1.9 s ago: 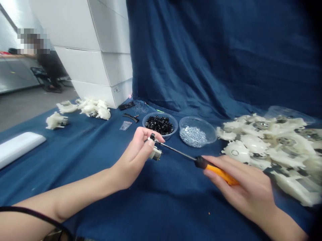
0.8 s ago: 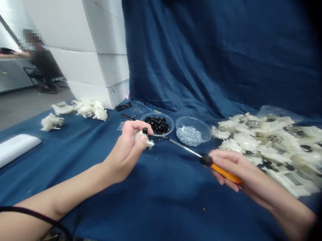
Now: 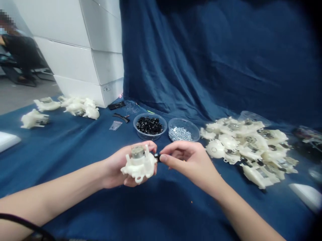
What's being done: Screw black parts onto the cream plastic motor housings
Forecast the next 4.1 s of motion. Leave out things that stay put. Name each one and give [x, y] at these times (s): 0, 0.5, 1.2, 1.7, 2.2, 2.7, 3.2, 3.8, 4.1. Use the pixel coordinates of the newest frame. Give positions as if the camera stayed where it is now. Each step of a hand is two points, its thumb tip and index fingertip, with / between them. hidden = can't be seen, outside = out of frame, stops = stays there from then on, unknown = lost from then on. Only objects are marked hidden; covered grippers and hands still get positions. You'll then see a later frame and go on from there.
cream plastic motor housing: [139, 165] [139, 170] [141, 171] [141, 180] [140, 178] [254, 194] [289, 191] stops
left hand: [153, 147]/[154, 152] [155, 151]/[156, 159] [156, 150]/[156, 151] [159, 153]/[156, 155] [162, 156]/[158, 155] [167, 158]/[158, 160] [166, 160]/[158, 164] [142, 121]/[146, 118] [145, 121]/[145, 124]
right hand: [157, 161]/[158, 154] [160, 165]/[158, 164] [160, 171]/[163, 165] [160, 173]/[154, 167] [158, 181]/[154, 168] [282, 203]/[272, 197] [294, 200]/[308, 203] [182, 144]/[176, 141] [188, 146]/[181, 146]

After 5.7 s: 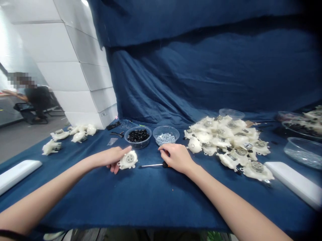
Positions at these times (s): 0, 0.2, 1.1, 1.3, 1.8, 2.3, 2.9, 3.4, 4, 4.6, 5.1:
cream plastic motor housing: [128, 160] [126, 157] hidden hidden [129, 158] [131, 160] [145, 152] [145, 160] [146, 163] [145, 161] hidden
small black plastic part: hidden hidden [157, 145] [158, 147] [156, 150] [154, 155] [157, 147] [155, 152] [153, 156] [155, 155] [155, 156]
left hand: [132, 148]/[119, 168] [128, 140]/[119, 149] [161, 150]/[159, 144] [157, 149]/[154, 141] [127, 156]/[129, 152] [132, 162]/[134, 151] [146, 164]/[151, 140] [145, 170]/[152, 147] [142, 174]/[152, 149] [139, 171]/[147, 151] unknown
right hand: [163, 151]/[159, 151] [163, 151]/[159, 151] [157, 150]/[156, 146] [158, 149]/[157, 147] [158, 152]/[154, 150] [156, 160]/[152, 157] [157, 149]/[156, 145] [156, 155]/[155, 150] [156, 159]/[153, 157] stops

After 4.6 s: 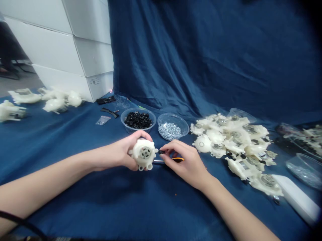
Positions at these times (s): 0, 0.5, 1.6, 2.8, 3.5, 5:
cream plastic motor housing: [144, 154] hidden [131, 140] stops
small black plastic part: [161, 151] [161, 152] [157, 158] hidden [146, 144] [151, 151]
right hand: [163, 156]/[161, 152] [163, 156]/[160, 153] [157, 161]/[160, 160] [166, 130]/[170, 131] [164, 129]/[162, 128] [153, 154]/[152, 154]

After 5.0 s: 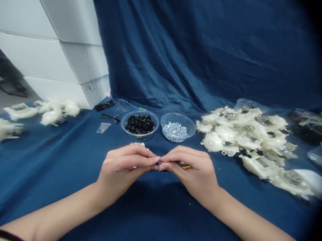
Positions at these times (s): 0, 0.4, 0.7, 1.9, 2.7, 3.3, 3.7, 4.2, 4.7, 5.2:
left hand: [156, 166]/[163, 165] [158, 167]/[163, 164] [160, 170]/[165, 165] [156, 162]/[160, 158] [155, 162]/[158, 157] [155, 162]/[161, 159] [155, 162]/[159, 159] [154, 162]/[160, 162] [155, 162]/[158, 157] [155, 160]/[159, 156]
right hand: [161, 164]/[160, 166] [162, 165]/[159, 169] [165, 161]/[165, 175] [164, 162]/[161, 159] [165, 161]/[163, 158] [162, 162]/[160, 158] [160, 162]/[160, 160] [160, 160]/[159, 164] [163, 159]/[160, 159] [163, 160]/[161, 155]

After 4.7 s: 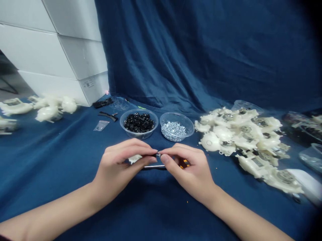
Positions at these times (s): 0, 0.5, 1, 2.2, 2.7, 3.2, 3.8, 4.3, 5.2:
orange-handled screwdriver: [171, 166] [171, 166] [171, 166] [171, 166] [171, 166] [185, 162] [185, 157] stops
small black plastic part: [156, 155] [157, 155] [157, 158] [157, 160] [158, 163] [138, 132] [146, 139] stops
small silver screw: [158, 155] [159, 155] [158, 159] hidden hidden [140, 133] [145, 139] [144, 139] hidden
left hand: [154, 160]/[158, 155] [154, 158]/[158, 154] [154, 162]/[159, 158] [156, 164]/[160, 159] [155, 166]/[161, 163] [139, 138]/[139, 128] [144, 139]/[143, 135] [143, 140]/[142, 134] [143, 141]/[147, 135]
right hand: [162, 157]/[159, 157] [162, 158]/[160, 154] [160, 159]/[159, 160] [161, 160]/[159, 164] [161, 154]/[166, 174] [190, 165]/[185, 163] [190, 163]/[183, 153] [190, 163]/[183, 152] [186, 167]/[189, 159]

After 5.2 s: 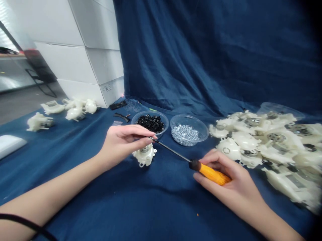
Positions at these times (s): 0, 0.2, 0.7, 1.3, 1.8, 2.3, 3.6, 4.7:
orange-handled screwdriver: [194, 165] [195, 162] [193, 159] [190, 158] [190, 156] [192, 152] [190, 166] [190, 166]
left hand: [152, 142]/[156, 136] [150, 144]/[156, 138] [150, 146]/[156, 140] [149, 140]/[152, 134] [150, 140]/[152, 132] [151, 142]/[153, 134] [155, 164]/[155, 143] [151, 163]/[149, 156]
right hand: [197, 174]/[201, 166] [201, 167]/[196, 164] [204, 158]/[197, 156] [201, 161]/[193, 157] [201, 160]/[197, 156] [202, 162]/[202, 153] [174, 175]/[173, 150] [164, 161]/[161, 155]

